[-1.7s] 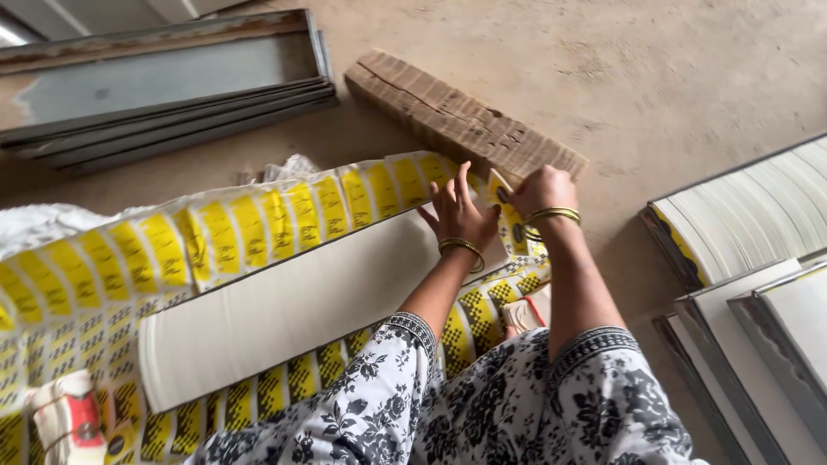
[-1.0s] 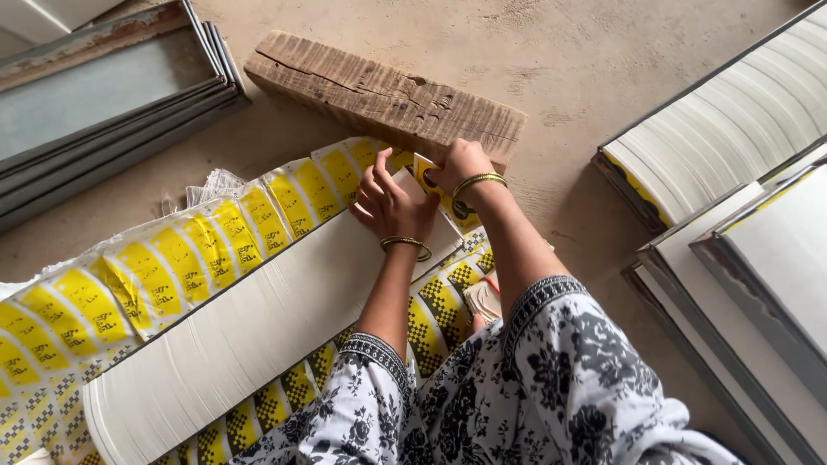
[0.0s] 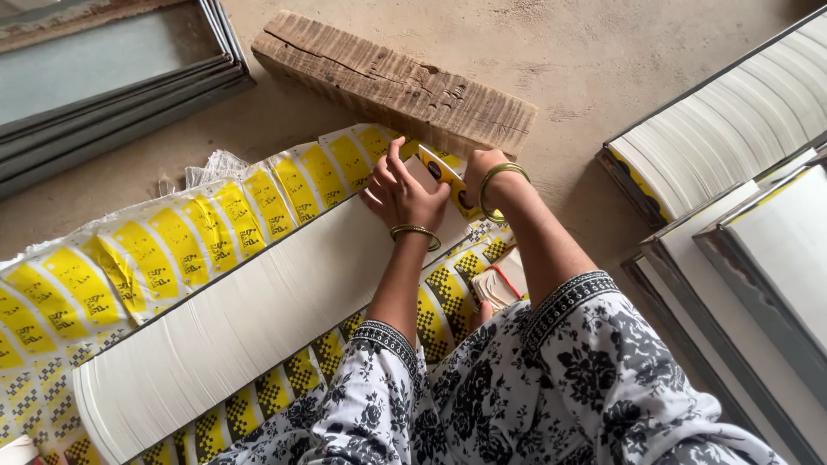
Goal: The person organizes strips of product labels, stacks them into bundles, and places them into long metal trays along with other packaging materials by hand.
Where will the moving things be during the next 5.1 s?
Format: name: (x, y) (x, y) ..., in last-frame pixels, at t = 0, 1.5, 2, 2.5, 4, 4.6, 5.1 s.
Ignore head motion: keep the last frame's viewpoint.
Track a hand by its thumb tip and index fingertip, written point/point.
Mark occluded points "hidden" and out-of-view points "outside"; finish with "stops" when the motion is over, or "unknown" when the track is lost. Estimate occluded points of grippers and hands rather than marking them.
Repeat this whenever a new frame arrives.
left hand: (444, 186)/(397, 141) (443, 186)/(383, 142) (444, 186)/(381, 142) (450, 166)/(379, 132) (445, 183)/(383, 141) (446, 181)/(385, 140) (447, 184)/(403, 144)
right hand: (471, 199)/(479, 192) (473, 202)/(477, 193) (470, 204)/(479, 199) (438, 141)/(439, 136) (471, 208)/(476, 203) (467, 188)/(475, 184) (454, 159)/(464, 163)

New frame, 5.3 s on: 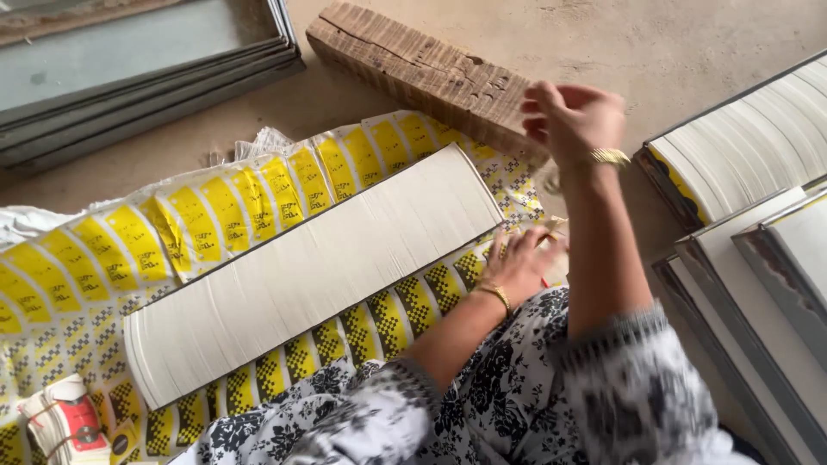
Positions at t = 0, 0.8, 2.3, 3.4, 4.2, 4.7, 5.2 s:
long metal tray packed with white-edged labels: (313, 275) (313, 275) (313, 275) (306, 255) (360, 282) stops
rubber-banded bundle of red and cream labels: (549, 252) (484, 114) (373, 125) (266, 144) stops
left hand: (514, 247)/(536, 219) (480, 141)/(472, 108) (380, 152)/(375, 111) (77, 383)/(78, 383) (130, 367)/(125, 349) (140, 356)/(146, 336) (198, 275)/(169, 245)
right hand: (534, 89)/(523, 100) (630, 63)/(609, 68) (550, 108)/(542, 113) (485, 185)/(505, 147) (505, 180)/(533, 176) (497, 176)/(513, 174) (477, 186)/(496, 147)

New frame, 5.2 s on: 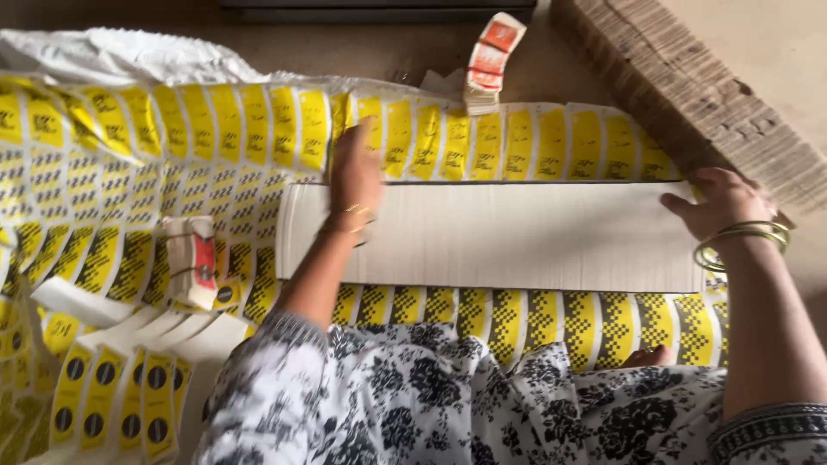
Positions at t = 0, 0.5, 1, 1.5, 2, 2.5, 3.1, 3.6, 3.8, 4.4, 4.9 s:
long metal tray packed with white-edged labels: (491, 236) (491, 236) (491, 236) (491, 236) (491, 236) (531, 232) (510, 225) (507, 223) (496, 228) (491, 235) (503, 237)
rubber-banded bundle of red and cream labels: (491, 62) (500, 27) (234, 203) (477, 285) (398, 291) (296, 224) (260, 175) (300, 231) (270, 172) (329, 206) (358, 201)
left hand: (374, 156)/(370, 117) (501, 48)/(493, 5) (208, 202)/(228, 179) (439, 284)/(410, 252) (394, 290)/(382, 252) (256, 232)/(232, 218) (262, 191)/(242, 151) (291, 224)/(273, 187) (289, 211)/(270, 168) (322, 212)/(310, 186) (364, 225)/(350, 188)
right hand: (662, 204)/(707, 173) (647, 192)/(691, 164) (666, 195)/(702, 174) (477, 282)/(461, 270) (436, 323)/(431, 263) (745, 233)/(737, 223) (693, 245)/(688, 240) (676, 234)/(692, 237) (666, 237)/(686, 242) (657, 236)/(687, 232) (681, 209)/(701, 207)

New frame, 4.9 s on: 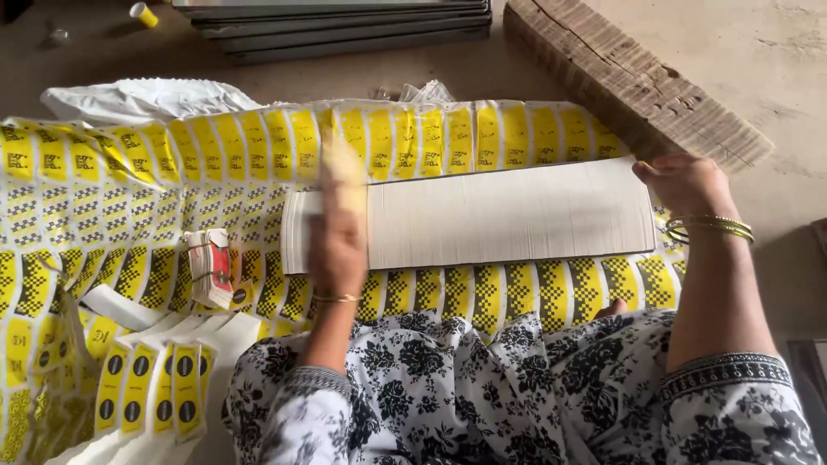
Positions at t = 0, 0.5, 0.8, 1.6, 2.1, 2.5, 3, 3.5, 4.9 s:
rubber-banded bundle of red and cream labels: (344, 181) (379, 159) (408, 166) (482, 176) (535, 147) (563, 114) (613, 164) (675, 197) (478, 152)
left hand: (352, 205)/(336, 171) (383, 178)/(368, 142) (410, 179)/(403, 144) (489, 193)/(483, 151) (547, 168)/(551, 129) (595, 177)/(606, 138) (642, 185)/(651, 148) (687, 223)/(701, 201) (647, 206)/(633, 132)
right hand: (635, 170)/(655, 168) (647, 155)/(655, 157) (651, 145)/(653, 152) (668, 126)/(674, 124) (703, 114)/(704, 112) (760, 95)/(756, 89) (811, 92)/(806, 85) outside (654, 175)/(655, 180)

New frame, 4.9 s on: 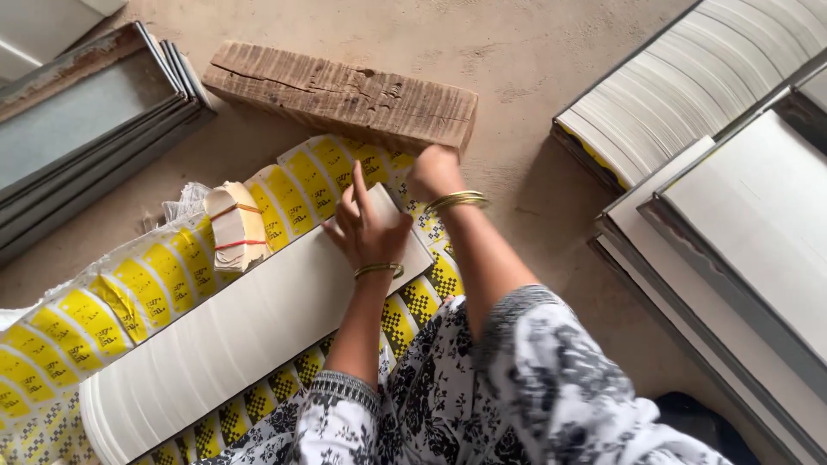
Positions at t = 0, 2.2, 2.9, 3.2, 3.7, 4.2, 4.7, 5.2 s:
small stack of yellow labels: hidden outside outside (402, 434) (394, 412) (386, 426) outside outside
left hand: (413, 213)/(354, 164) outside outside outside outside outside outside outside
right hand: (413, 173)/(420, 173) (381, 278)/(379, 266) outside (383, 387)/(381, 403) (372, 375)/(372, 386) (362, 393)/(359, 396) outside outside

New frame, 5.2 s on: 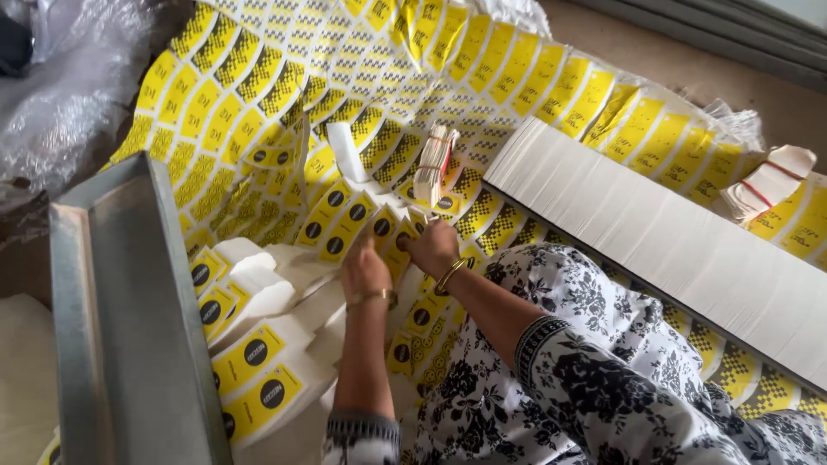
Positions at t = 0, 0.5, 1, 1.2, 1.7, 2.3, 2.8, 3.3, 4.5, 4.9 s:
small stack of yellow labels: (424, 232) (419, 265) (503, 259) (576, 295) (718, 378) (564, 307) (556, 309) (657, 319) outside outside
left hand: (366, 246)/(365, 227) (359, 240)/(364, 232) (384, 252)/(390, 203) (510, 279)/(504, 247) (689, 361)/(692, 328) (557, 315)/(570, 306) (517, 314)/(518, 261) (616, 295)/(634, 287) outside outside
right hand: (398, 242)/(418, 245) (414, 245)/(419, 247) (469, 233)/(470, 230) (585, 255)/(565, 240) outside/(724, 323) (591, 334)/(594, 298) (589, 322)/(590, 285) (684, 356)/(685, 336) outside outside

